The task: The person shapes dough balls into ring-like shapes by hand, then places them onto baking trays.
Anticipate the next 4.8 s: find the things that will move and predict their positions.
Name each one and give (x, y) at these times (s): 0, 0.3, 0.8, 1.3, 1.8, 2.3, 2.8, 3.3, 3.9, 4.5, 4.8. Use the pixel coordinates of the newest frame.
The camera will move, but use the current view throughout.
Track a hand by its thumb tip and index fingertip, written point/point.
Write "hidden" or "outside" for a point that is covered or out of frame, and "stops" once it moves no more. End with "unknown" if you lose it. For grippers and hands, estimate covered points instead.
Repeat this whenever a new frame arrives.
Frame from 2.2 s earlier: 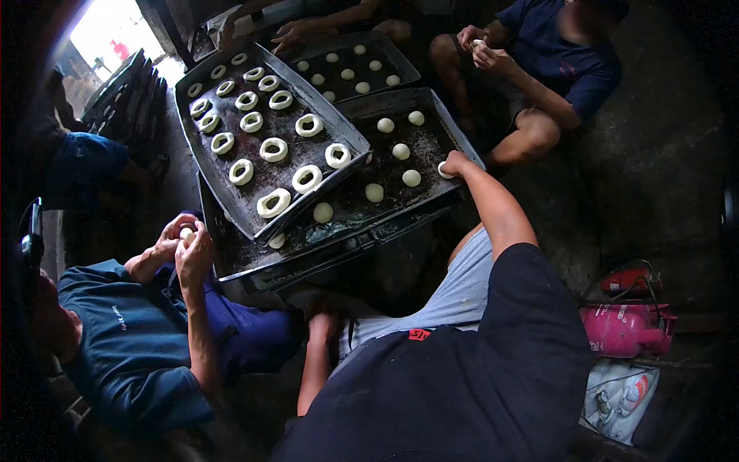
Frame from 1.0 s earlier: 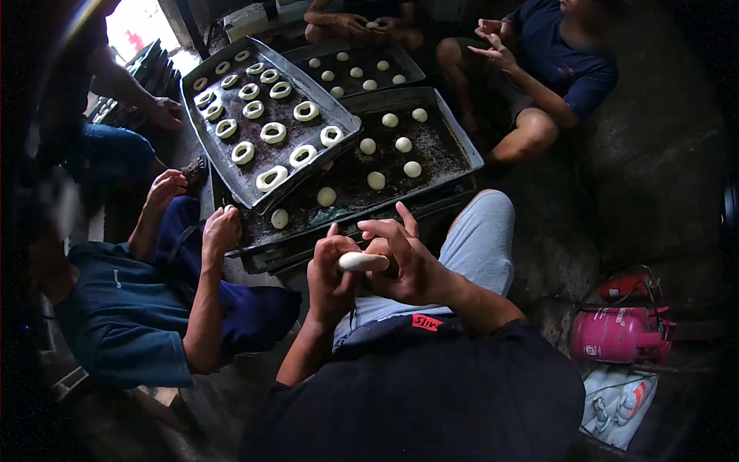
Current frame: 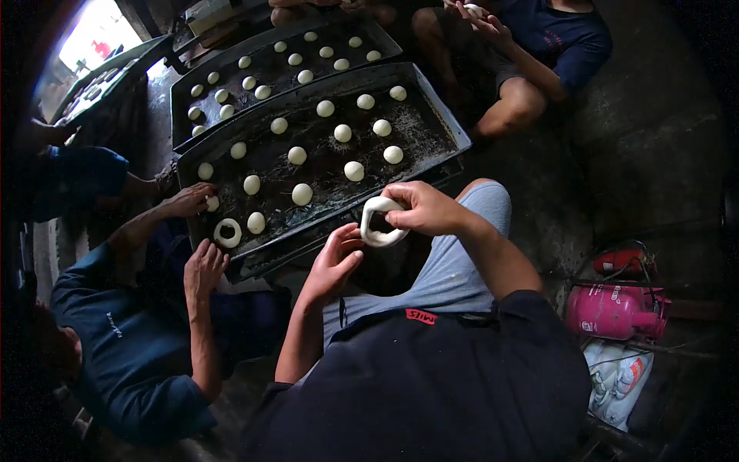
dough piece: (382, 222) (420, 138) (423, 140) stops
dough piece: (393, 155) (393, 155) (393, 155) (342, 228) (338, 252) (324, 265) (339, 253) (388, 166) (396, 155) stops
dough piece: (353, 171) (353, 171) (353, 171) (353, 171) (353, 171) (353, 171) (353, 171) (353, 171) (353, 171) (312, 236) (312, 269)
left hand: (353, 251)/(351, 230) (335, 254)/(330, 234) (330, 249)/(324, 229) (338, 244)/(329, 221) (337, 254)/(327, 243) (322, 262)/(309, 239) (329, 259)/(331, 245) (332, 249)/(323, 228) (314, 260)/(305, 240) (312, 252)/(303, 228) (317, 272)/(309, 257)
right hand: (394, 218)/(387, 211) (421, 140)/(418, 140) (415, 140)/(415, 137) (346, 234)/(341, 210) (344, 274)/(344, 257) (352, 282)/(339, 251) (363, 256)/(350, 249) (391, 173)/(390, 168) (401, 153)/(403, 147) (324, 251)/(308, 224) (328, 278)/(321, 262)

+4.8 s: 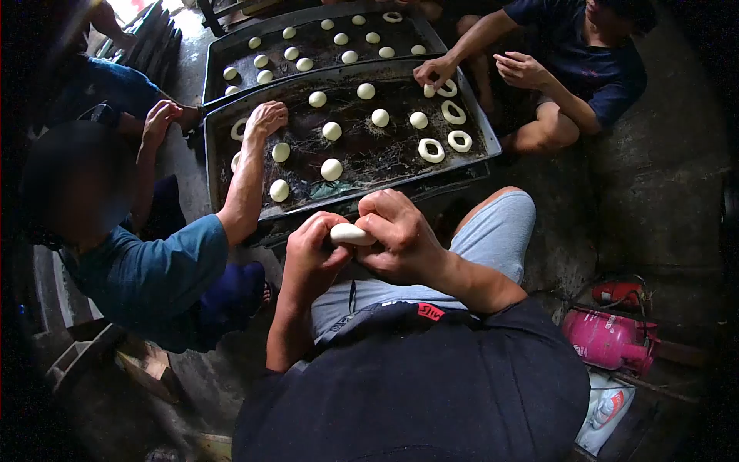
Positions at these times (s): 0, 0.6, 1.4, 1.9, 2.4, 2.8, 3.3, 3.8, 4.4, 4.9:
dough piece: (351, 234) (340, 228) (370, 200) (383, 158) stops
dough piece: (331, 170) (331, 170) (331, 170) (331, 170) (328, 169) (314, 220) (316, 245) (310, 246) (329, 218) (335, 214)
left hand: (350, 241)/(345, 224) (341, 220)/(331, 210) (350, 213)/(340, 187) (340, 238)/(333, 219) (323, 238)/(314, 218) (318, 231)/(310, 208) (324, 247)/(318, 235) (309, 224)/(308, 220) (331, 213)/(326, 200) (327, 217)/(324, 200)
right hand: (364, 247)/(362, 229) (366, 246)/(360, 211) (382, 203)/(381, 201) (390, 152)/(389, 152) (326, 172)/(333, 163) (328, 235)/(316, 213) (331, 266)/(328, 244) (338, 259)/(325, 206) (346, 235)/(334, 218) (349, 212)/(340, 202)

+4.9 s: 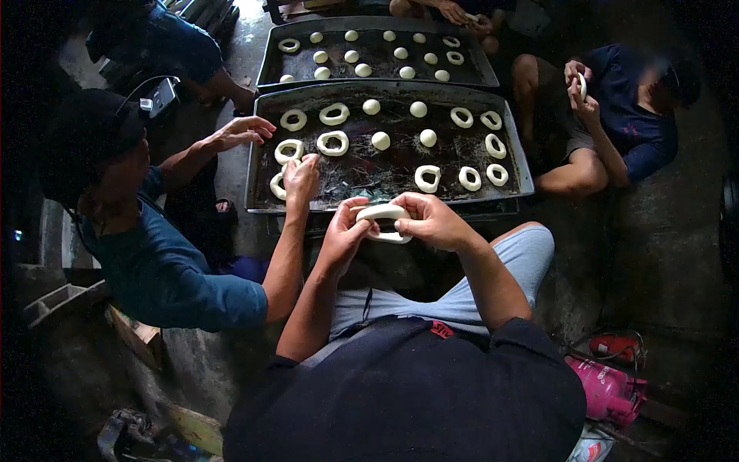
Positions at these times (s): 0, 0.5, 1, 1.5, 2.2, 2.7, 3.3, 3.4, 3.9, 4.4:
dough piece: (383, 223) (388, 177) stops
dough piece: (380, 140) (380, 140) (365, 143) (381, 226) (382, 238) (377, 245) (389, 212) (396, 184) (380, 138) (380, 138)
dough piece: (427, 137) (427, 137) (427, 137) (427, 137) (427, 137) (427, 137) (427, 137) (427, 137) (427, 137) (391, 169)
left hand: (371, 224)/(370, 207) (359, 246)/(355, 230) (349, 236)/(341, 219) (378, 243)/(376, 218) (375, 231)/(365, 220) (370, 241)/(366, 213) (377, 231)/(373, 213) (367, 233)/(359, 213) (345, 244)/(339, 228) (374, 229)/(367, 206)
right hand: (397, 224)/(388, 213) (395, 175)/(394, 165) (364, 149)/(371, 142) (392, 242)/(387, 220) (393, 256)/(397, 211) (396, 258)/(384, 243) (395, 206)/(390, 200) (391, 186)/(389, 180) (400, 135)/(401, 128) (400, 177)/(400, 164)

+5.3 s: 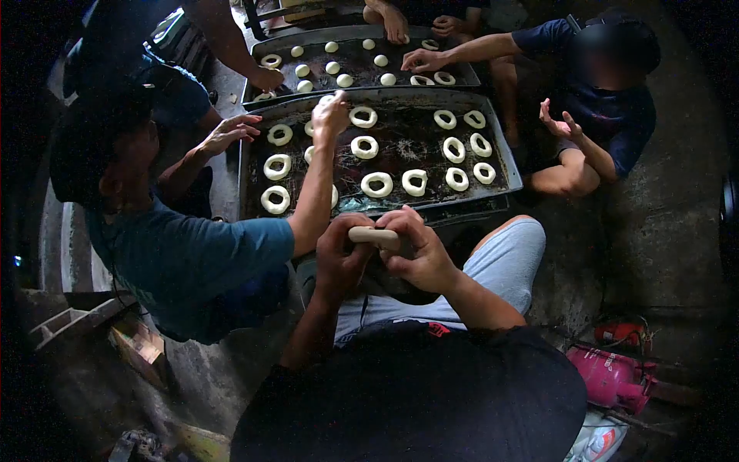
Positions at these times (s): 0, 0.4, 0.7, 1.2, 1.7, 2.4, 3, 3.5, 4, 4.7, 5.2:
dough piece: (373, 236) (375, 236) (380, 251) (401, 247) (390, 242) (414, 142) (413, 144) (413, 144) (413, 144) hidden hidden
left hand: (377, 243)/(370, 229) (377, 240)/(372, 215) (372, 249)/(360, 201) (376, 258)/(375, 213) (375, 245)/(368, 208) (357, 264)/(348, 247) (366, 271)/(352, 255) (414, 213)/(420, 207) (370, 236)/(376, 219) (326, 323)/(314, 314) (346, 300)/(338, 302)
right hand: (383, 267)/(383, 236) (396, 240)/(397, 208) (401, 266)/(392, 257) (423, 267)/(401, 253) (416, 243)/(408, 237) (419, 137)/(419, 136) (477, 169)/(475, 156) (530, 210)/(531, 212) (548, 215)/(553, 233) (496, 227)/(496, 221) (369, 199)/(365, 187)

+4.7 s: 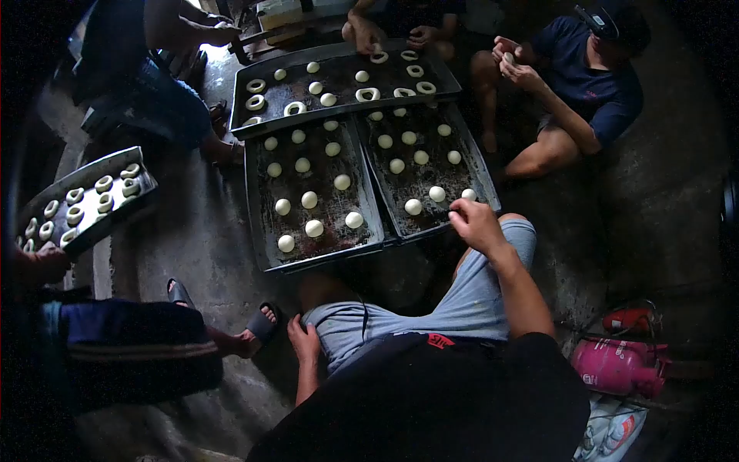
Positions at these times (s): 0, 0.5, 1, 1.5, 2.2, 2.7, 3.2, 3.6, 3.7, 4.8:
dough piece: (413, 207) (413, 207) (413, 207) (401, 214) (381, 271) (372, 269) (375, 251) (391, 244) (381, 265) (410, 201)
left hand: (310, 324)/(299, 315) (327, 300)/(321, 304) (325, 297)/(320, 303) (336, 282)/(328, 270) (376, 284)/(374, 261) (381, 270)/(369, 253) (368, 250)/(364, 221) (381, 256)/(383, 246) (371, 256)/(374, 248) (370, 272)/(367, 259)
right hand: (454, 215)/(455, 210) (336, 203)/(333, 193) (350, 209)/(347, 204) (397, 220)/(404, 210) (386, 290)/(383, 266) (378, 286)/(378, 245) (389, 276)/(390, 215) (411, 248)/(398, 236) (404, 278)/(390, 267) (415, 199)/(413, 198)

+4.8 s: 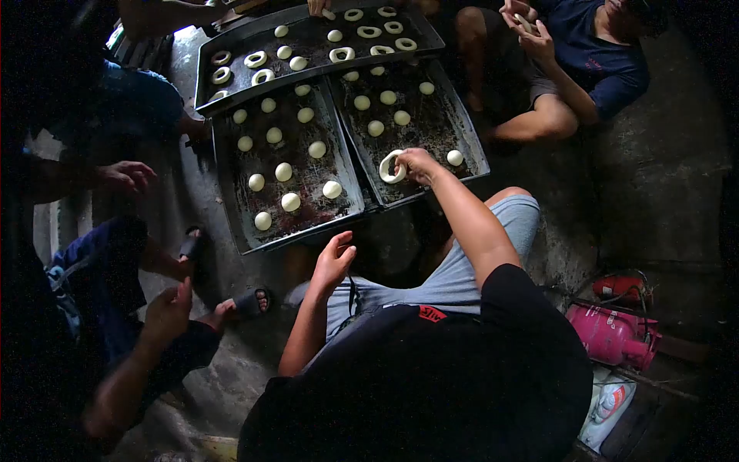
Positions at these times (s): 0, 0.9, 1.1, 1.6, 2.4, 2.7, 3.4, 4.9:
dough piece: hidden (381, 205) (387, 225) (367, 239) (362, 253) (367, 263) (393, 223) (427, 164)
dough piece: (455, 157) (455, 157) (455, 157) (455, 157) (455, 157) (455, 157) (455, 157) (380, 220)
left hand: (354, 247)/(350, 232) (371, 223)/(363, 201) (381, 240)/(379, 216) (366, 243)/(358, 232) (356, 249)/(334, 202) (363, 250)/(364, 242) (369, 229)/(368, 214) (379, 239)/(379, 214)
right hand: (398, 164)/(396, 162) (392, 211)/(383, 182) (398, 238)/(390, 218) (377, 259)/(375, 237) (389, 264)/(390, 183) (395, 270)/(383, 210) (414, 224)/(410, 215) (392, 237)/(383, 216)

